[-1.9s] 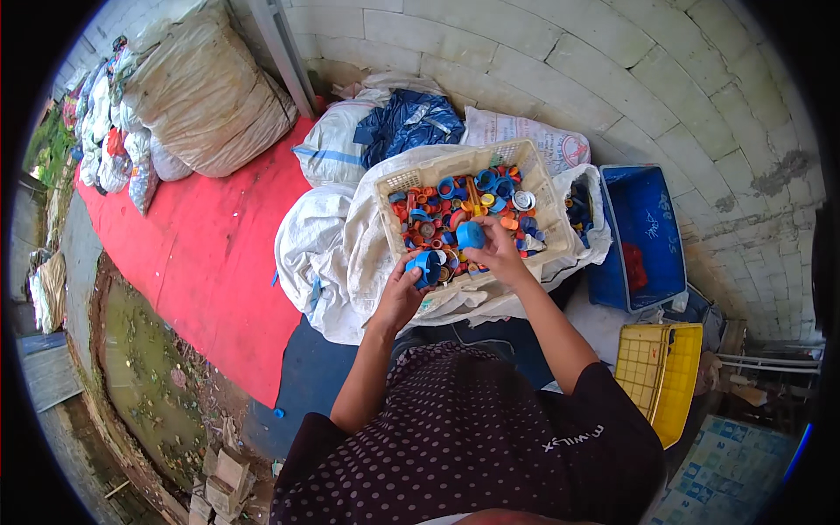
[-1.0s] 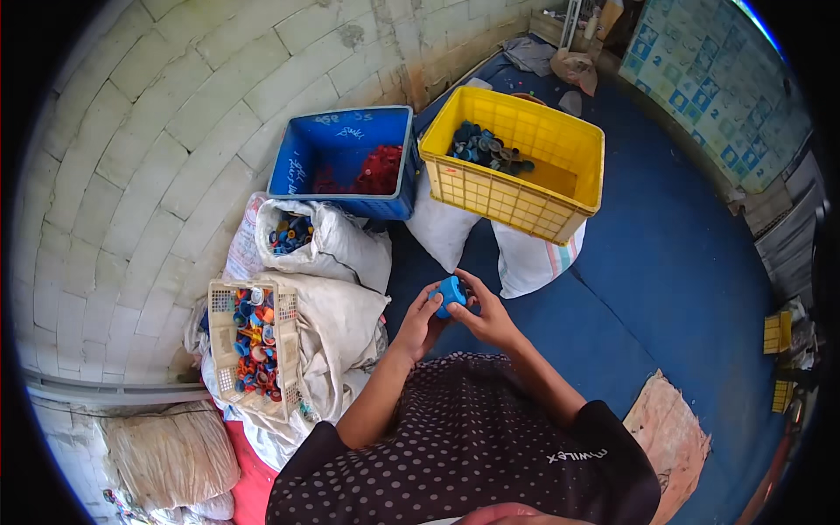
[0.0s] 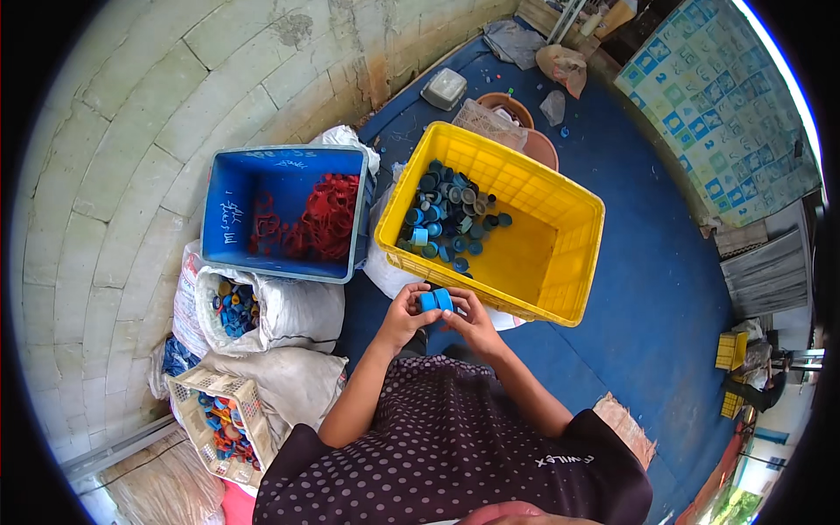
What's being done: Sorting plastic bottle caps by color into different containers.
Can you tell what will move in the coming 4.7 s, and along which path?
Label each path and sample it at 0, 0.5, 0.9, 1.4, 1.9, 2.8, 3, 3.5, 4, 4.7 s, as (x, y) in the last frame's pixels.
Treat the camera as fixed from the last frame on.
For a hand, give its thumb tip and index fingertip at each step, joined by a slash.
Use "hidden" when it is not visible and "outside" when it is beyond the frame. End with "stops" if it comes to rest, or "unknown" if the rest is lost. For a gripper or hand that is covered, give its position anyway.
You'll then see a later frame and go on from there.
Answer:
handful of blue bottle caps: (436, 301) (470, 241) (455, 203) (439, 203) hidden hidden hidden hidden hidden hidden
left hand: (441, 310)/(429, 288) (470, 241)/(457, 236) (451, 192)/(450, 207) (415, 208)/(418, 213) (348, 339)/(354, 332) (334, 491)/(346, 491) (307, 482)/(311, 482) (267, 478)/(266, 480) (269, 449)/(267, 446) (248, 477)/(235, 474)
right hand: (447, 310)/(449, 290) (479, 244)/(479, 245) (463, 200)/(465, 206) (481, 220)/(481, 216) (408, 270)/(403, 263) (311, 454)/(307, 451) (282, 434)/(279, 432) (231, 429)/(229, 427) (246, 435)/(244, 430) (254, 461)/(253, 456)

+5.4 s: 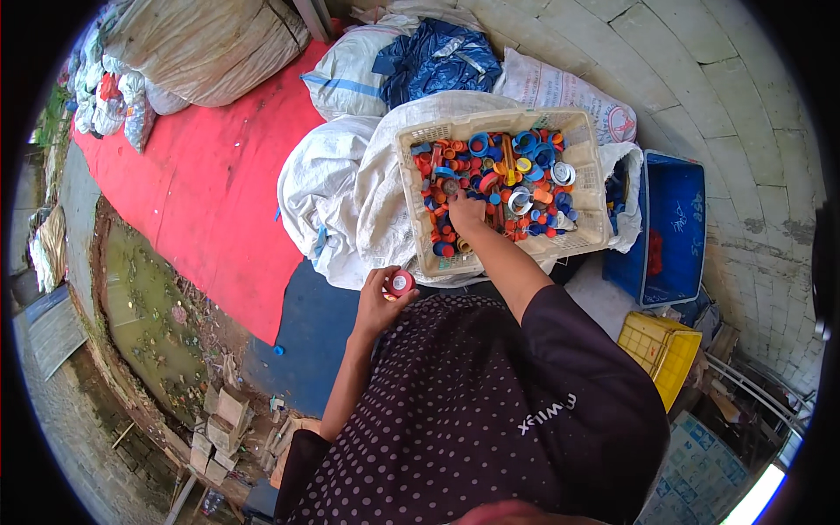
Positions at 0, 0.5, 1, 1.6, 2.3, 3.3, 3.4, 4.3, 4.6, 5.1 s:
handful of red bottle caps: (399, 282) (449, 252) (504, 233) (468, 275) (482, 276) (507, 242) (512, 245) (454, 253) (401, 258) (380, 256)
left hand: (417, 292)/(398, 270) (463, 267)/(445, 235) (515, 249)/(498, 219) (485, 281)/(460, 263) (497, 283)/(472, 263) (512, 256)/(492, 212) (517, 266)/(499, 219) (449, 249)/(447, 234) (398, 256)/(393, 241) (374, 252)/(375, 240)
right hand: (457, 210)/(458, 201) (504, 216)/(509, 201) (532, 220)/(530, 213) (514, 224)/(504, 208) (497, 236)/(486, 218) (509, 255)/(509, 231) (513, 254)/(512, 230) (492, 243)/(480, 222) (474, 194)/(468, 179) (471, 183)/(471, 178)

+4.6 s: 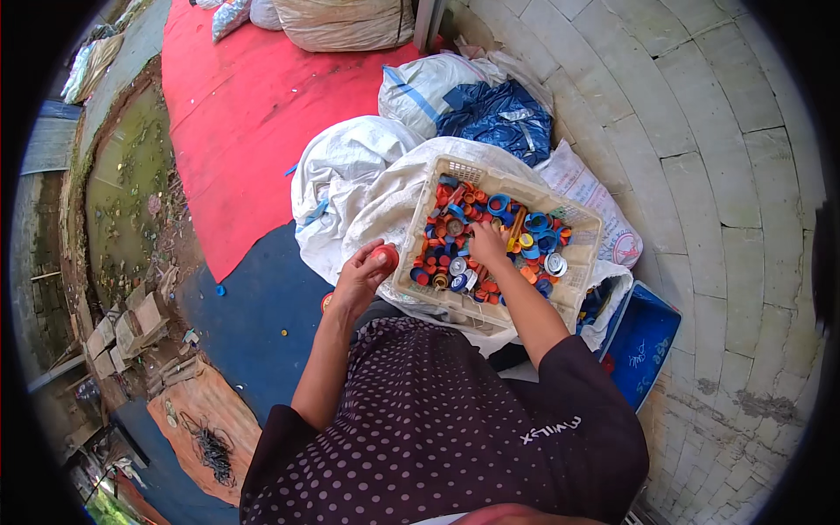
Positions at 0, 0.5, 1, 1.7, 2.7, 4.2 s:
handful of red bottle caps: (385, 259) (367, 247) (444, 270) (484, 414) (542, 450) (618, 393)
left hand: (384, 254)/(384, 243) (365, 241)/(369, 233) (447, 260)/(452, 259) (488, 402)/(486, 398) (543, 443)/(540, 441) (626, 395)/(624, 378)
right hand: (470, 243)/(471, 228) (473, 233)/(474, 229) (485, 271)/(491, 269) (482, 423)/(494, 417) (536, 455)/(550, 452) (614, 402)/(610, 402)

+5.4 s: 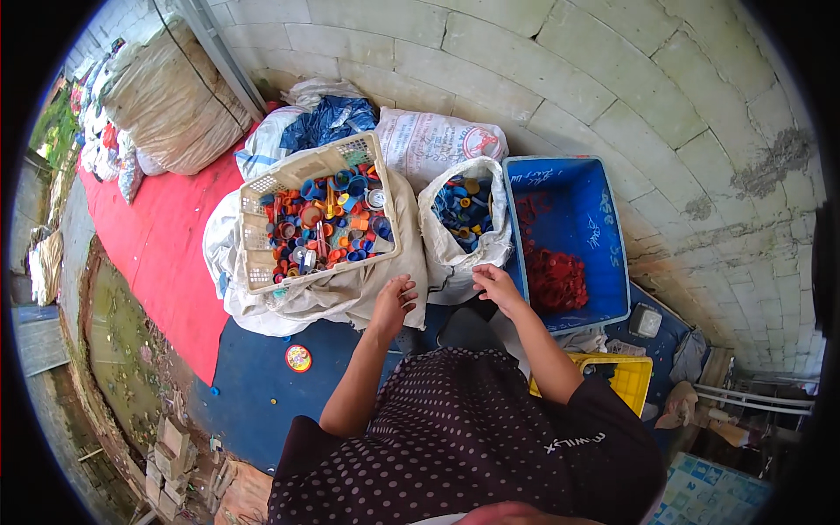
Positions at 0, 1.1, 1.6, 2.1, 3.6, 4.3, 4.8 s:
handful of blue bottle caps: hidden hidden (470, 234) (452, 241) (461, 244) stops
left hand: (402, 279)/(409, 278) (431, 285)/(432, 286) (459, 254)/(452, 251) (453, 242)/(446, 238) (460, 243)/(459, 243) (456, 241)/(458, 238) (454, 244)/(455, 234)
right hand: (474, 275)/(473, 271) (473, 212)/(470, 213) (476, 246)/(478, 239) (479, 230)/(478, 221) (513, 210)/(499, 204) (479, 245)/(470, 239) (469, 254)/(465, 245)

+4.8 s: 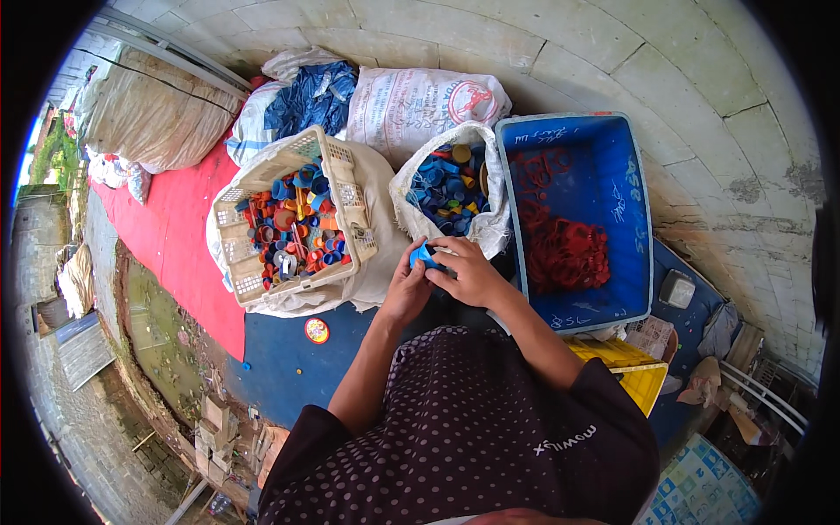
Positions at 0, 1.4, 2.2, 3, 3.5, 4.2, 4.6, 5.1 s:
handful of blue bottle caps: (424, 259) (395, 280) (440, 356) (526, 461) (558, 484) (572, 451) (588, 414) (603, 410)
left hand: (418, 259)/(425, 239) (394, 281)/(392, 266) (442, 350)/(454, 314) (521, 437)/(529, 415) (551, 469)/(557, 454) (566, 439)/(564, 431) (580, 406)/(576, 396) (580, 417)/(577, 407)
right hand: (434, 273)/(431, 259) (462, 205)/(465, 195) (449, 371)/(467, 359) (509, 457)/(520, 454) (546, 479)/(551, 475) (559, 449)/(560, 445) (575, 415)/(578, 409) (556, 442)/(561, 433)

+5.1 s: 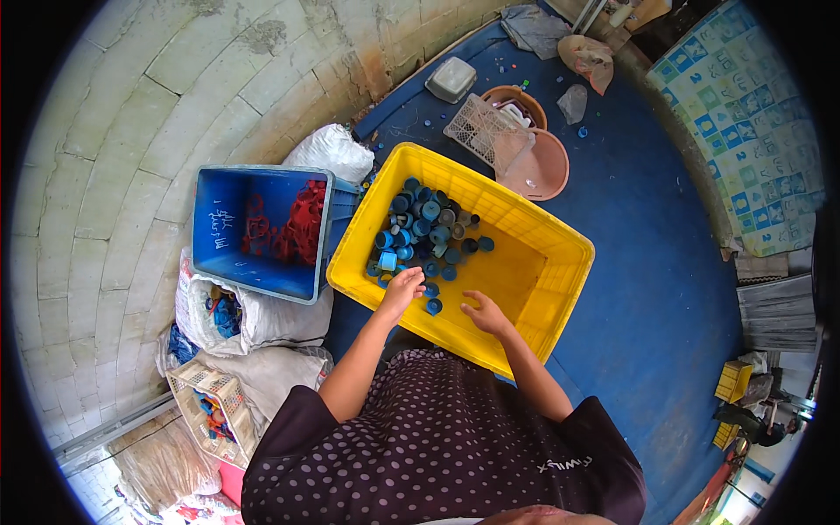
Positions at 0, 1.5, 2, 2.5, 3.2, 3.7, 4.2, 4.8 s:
left hand: (421, 274)/(421, 269) (293, 468)/(294, 460) (285, 479)/(286, 473) (236, 462)/(237, 456) (236, 413)/(242, 410) (235, 434)/(238, 428) (241, 475)/(246, 468) (242, 481)/(246, 473)
right hand: (462, 305)/(465, 291) (309, 444)/(303, 439) (273, 452)/(268, 448) (218, 425)/(216, 423) (227, 423)/(225, 419) (218, 438)/(217, 433) (243, 434)/(242, 430) (244, 424)/(241, 420)

